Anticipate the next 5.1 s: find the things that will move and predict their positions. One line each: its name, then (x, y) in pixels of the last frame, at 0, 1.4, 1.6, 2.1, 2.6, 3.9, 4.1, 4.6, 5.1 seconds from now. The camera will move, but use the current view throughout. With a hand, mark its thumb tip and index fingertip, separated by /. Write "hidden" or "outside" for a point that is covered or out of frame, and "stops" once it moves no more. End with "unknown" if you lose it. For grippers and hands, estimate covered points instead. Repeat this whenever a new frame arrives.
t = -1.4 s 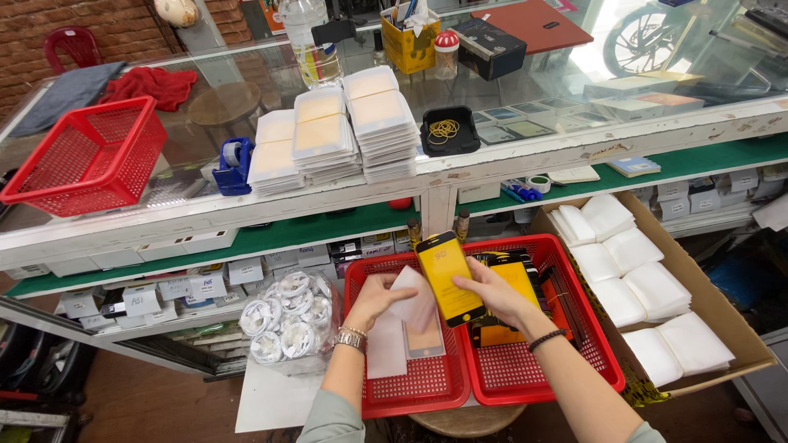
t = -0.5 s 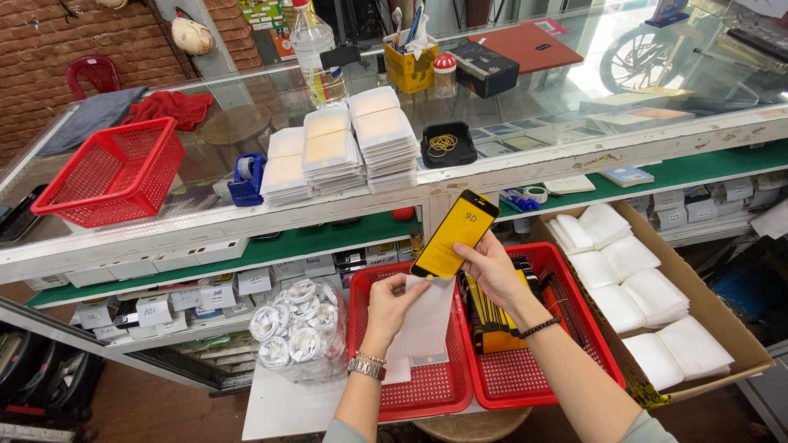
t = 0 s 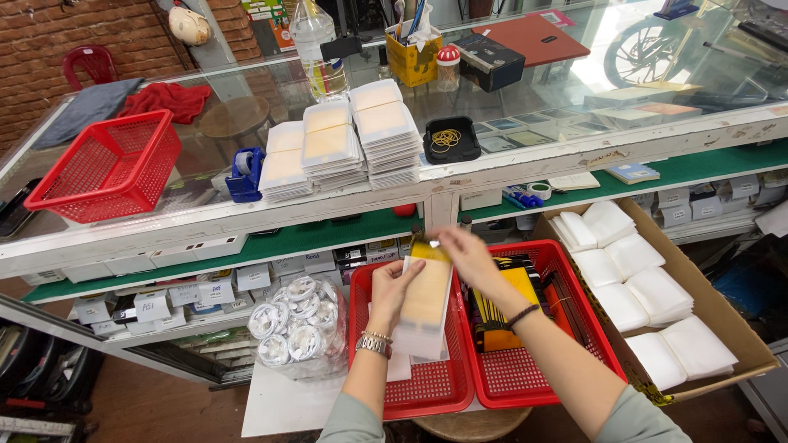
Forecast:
yellow and black screen protector: (426, 283) (427, 332) (427, 332) (427, 332) hidden hidden hidden hidden hidden
translucent white sleeve: (422, 308) (427, 334) (427, 334) (427, 334) hidden hidden hidden hidden hidden
yellow and black screen protector: (517, 285) (483, 277) (464, 246) (457, 229) (450, 249) (426, 326) stops
translucent white sleeve: (399, 367) (397, 335) (413, 310) (427, 302) (421, 314) (426, 328) stops
yellow and black screen protector: hidden hidden hidden hidden hidden (513, 290) (511, 285) (445, 268) (475, 211)
translucent white sleeve: hidden hidden (396, 361) (396, 361) (396, 361) (394, 342) (395, 345) (419, 291) (432, 294)
left hand: (423, 263)/(425, 262) (393, 305)/(389, 296) (418, 292)/(411, 290) (440, 296)/(431, 293) (423, 285)/(425, 283) (382, 314)/(384, 290) (386, 319)/(389, 313) (405, 270)/(386, 259) (433, 280)/(433, 279)
right hand: (440, 237)/(432, 231) (482, 269)/(479, 254) (467, 241)/(465, 227) (465, 227)/(460, 214) (455, 246)/(450, 233) (508, 299)/(535, 275) (505, 287)/(516, 276) (444, 270)/(439, 256) (477, 226)/(477, 208)

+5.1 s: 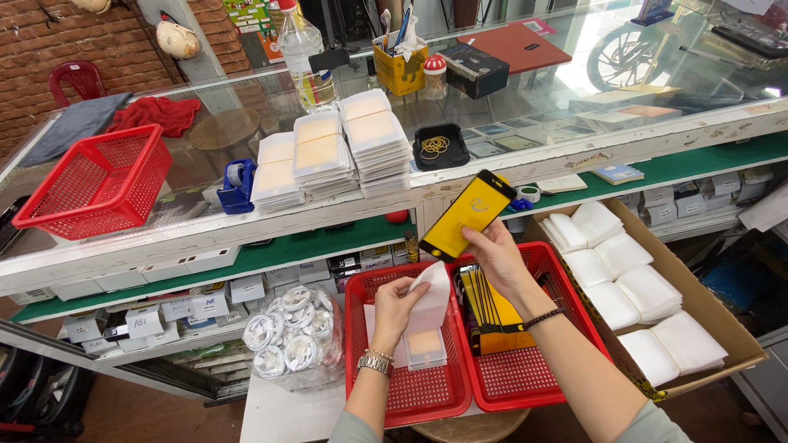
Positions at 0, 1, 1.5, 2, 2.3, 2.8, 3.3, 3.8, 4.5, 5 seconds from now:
yellow and black screen protector: (467, 215) (449, 237) (439, 267) (421, 323) (415, 334) (415, 334) (415, 334) (415, 334) hidden hidden
translucent white sleeve: (427, 299) (420, 315) (422, 325) (425, 311) (421, 332) stops
yellow and black screen protector: hidden hidden hidden (504, 300) (504, 297) (514, 284) (523, 288) (464, 271) (457, 231) (458, 233)
translucent white sleeve: hidden hidden hidden (370, 322) (370, 326) (380, 336) (428, 290) (439, 294) (427, 307) (425, 316)
left hand: (428, 285)/(428, 284) (421, 289)/(428, 288) (427, 294)/(433, 294) (417, 278)/(414, 278) (402, 332)/(383, 304) (383, 305)/(374, 299) (412, 278)/(409, 271) (422, 268)/(421, 263) (448, 288)/(439, 274) (438, 283)/(438, 275)
right hand: (469, 230)/(468, 212) (452, 250)/(448, 237) (456, 234)/(455, 215) (477, 275)/(484, 258) (493, 304)/(524, 276) (506, 284)/(520, 274) (517, 286)/(517, 278) (464, 271)/(458, 259) (463, 235)/(460, 218) (464, 239)/(463, 221)

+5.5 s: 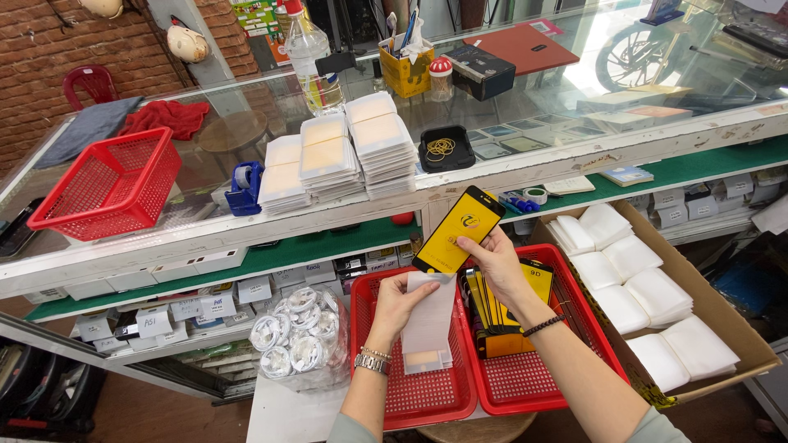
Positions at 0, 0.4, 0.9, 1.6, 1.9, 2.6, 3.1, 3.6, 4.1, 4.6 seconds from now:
yellow and black screen protector: (458, 233) (439, 264) (418, 314) (422, 328) stops
bundle of white sleeves: (644, 300) (644, 300) (644, 300) (644, 300) (644, 300) (638, 283) (523, 253) (494, 269) (466, 287) (426, 305)
left hand: (436, 286)/(435, 282) (437, 283)/(439, 281) (419, 273)/(418, 271) (474, 280)/(455, 255) (532, 290)/(527, 266) (599, 301)/(581, 272) (520, 258)/(505, 248) (494, 276)/(474, 256) (470, 295)/(454, 265) (429, 313)/(412, 276)
right hand: (462, 239)/(464, 223) (446, 262)/(442, 245) (429, 284)/(424, 266) (508, 306)/(528, 279) (521, 274)/(532, 253) (634, 264)/(630, 256) (531, 232)/(533, 221) (489, 273)/(492, 265) (467, 288)/(470, 281) (429, 292)/(427, 297)

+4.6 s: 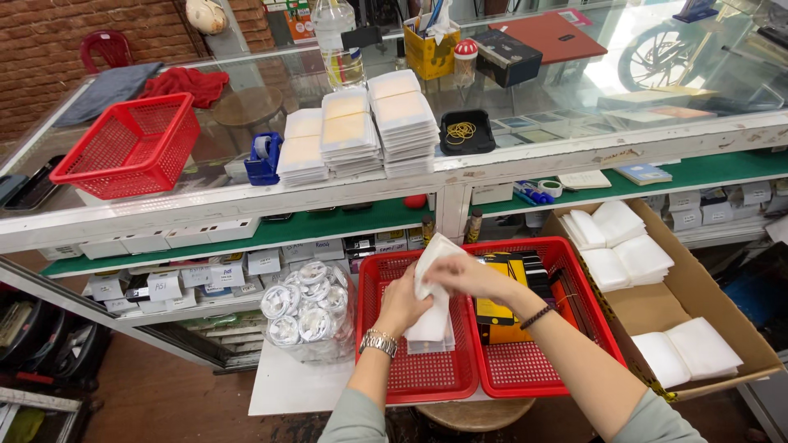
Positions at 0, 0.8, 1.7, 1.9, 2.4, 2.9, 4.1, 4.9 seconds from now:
bundle of white sleeves: (433, 287) (399, 305) (393, 301) (382, 294) stops
yellow and black screen protector: hidden (493, 286) (497, 286) (513, 291) (504, 216) (457, 278) (487, 232) (452, 251)
translucent white sleeve: hidden hidden hidden (411, 290) (442, 293) (428, 297) (443, 302) (441, 305)
left hand: (434, 297)/(419, 260) (404, 304)/(382, 275) (394, 293)/(386, 291) (400, 276)/(388, 264) (441, 280)/(440, 277) (407, 277)/(403, 283) (438, 277)/(443, 280) (443, 278)/(448, 284)
right hand: (436, 276)/(433, 281) (446, 304)/(449, 309) (486, 292)/(520, 267) (507, 289)/(530, 273) (508, 227)/(513, 207) (457, 272)/(458, 265) (489, 241)/(489, 227) (458, 252)/(458, 226)

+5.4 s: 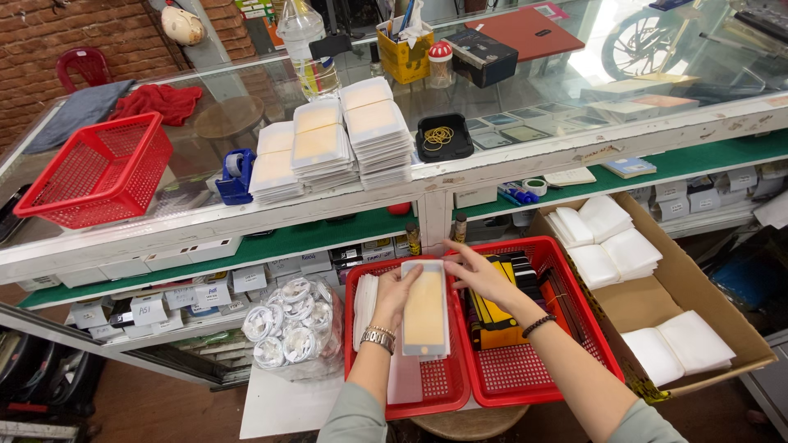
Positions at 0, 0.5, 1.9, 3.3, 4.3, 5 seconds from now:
yellow and black screen protector: (425, 309) (426, 329) (426, 329) hidden hidden hidden
translucent white sleeve: (425, 308) (425, 332) (425, 332) hidden hidden hidden
yellow and black screen protector: (492, 302) (490, 293) (450, 238) (431, 279) (423, 340) (423, 340)
translucent white sleeve: hidden (384, 310) (415, 319) (417, 324) (422, 342) (422, 342)
yellow and black screen protector: hidden hidden hidden (492, 296) (498, 285) (458, 236)
translucent white sleeve: hidden hidden hidden hidden (383, 319) (423, 317)
left hand: (423, 263)/(425, 266) (402, 328)/(377, 296) (420, 289)/(422, 287) (425, 284)/(428, 285) (369, 290)/(362, 287) (423, 286)/(424, 286)
right hand: (447, 265)/(443, 249) (482, 300)/(514, 268) (457, 250)/(457, 229) (453, 234)/(444, 227) (498, 287)/(507, 282) (459, 249)/(459, 229)

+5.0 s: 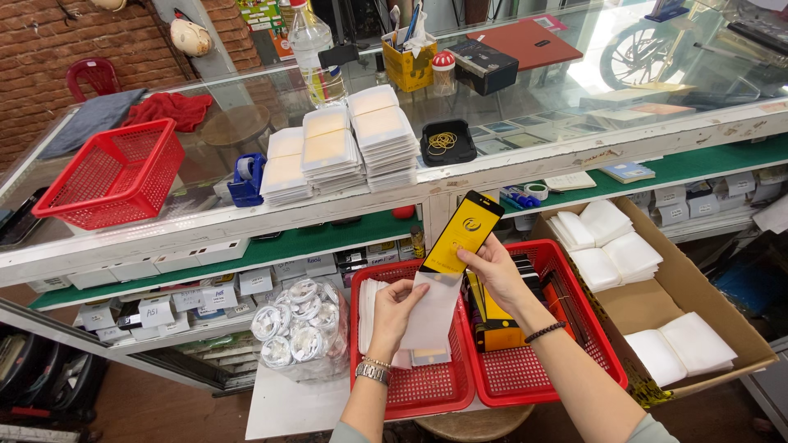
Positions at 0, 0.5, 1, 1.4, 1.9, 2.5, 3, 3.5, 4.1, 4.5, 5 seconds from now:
yellow and black screen protector: (462, 236) (436, 284) (427, 326) (427, 326) (427, 326) (427, 326) hidden hidden hidden hidden hidden
yellow and black screen protector: hidden (499, 301) (501, 291) (514, 284) (470, 216) (469, 226) (449, 248) (430, 316) (425, 328) stops
translucent white sleeve: hidden hidden hidden (386, 319) (431, 315) (432, 305) (432, 312) (430, 312) (425, 328) stops
yellow and black screen protector: hidden hidden hidden hidden hidden hidden hidden (502, 282) (503, 292) (475, 264) (427, 292)
translucent white sleeve: hidden hidden hidden hidden hidden hidden hidden hidden (389, 325) (398, 286) (390, 332)
left hand: (427, 288)/(428, 288) (425, 285)/(429, 286) (422, 289)/(397, 273) (379, 306)/(365, 289) (429, 283)/(433, 286) (434, 291)/(434, 292) (428, 287)/(434, 286) (426, 275)/(431, 277) (386, 315)/(372, 290) (391, 276)/(384, 278) (368, 304)/(367, 307)
right hand: (462, 251)/(462, 232) (452, 248)/(443, 238) (486, 303)/(522, 271) (510, 284)/(514, 276) (471, 228)/(468, 216) (469, 237)/(468, 223) (450, 262)/(447, 247) (449, 276)/(444, 262) (495, 295)/(512, 288) (475, 270)/(474, 257) (427, 297)/(427, 286)

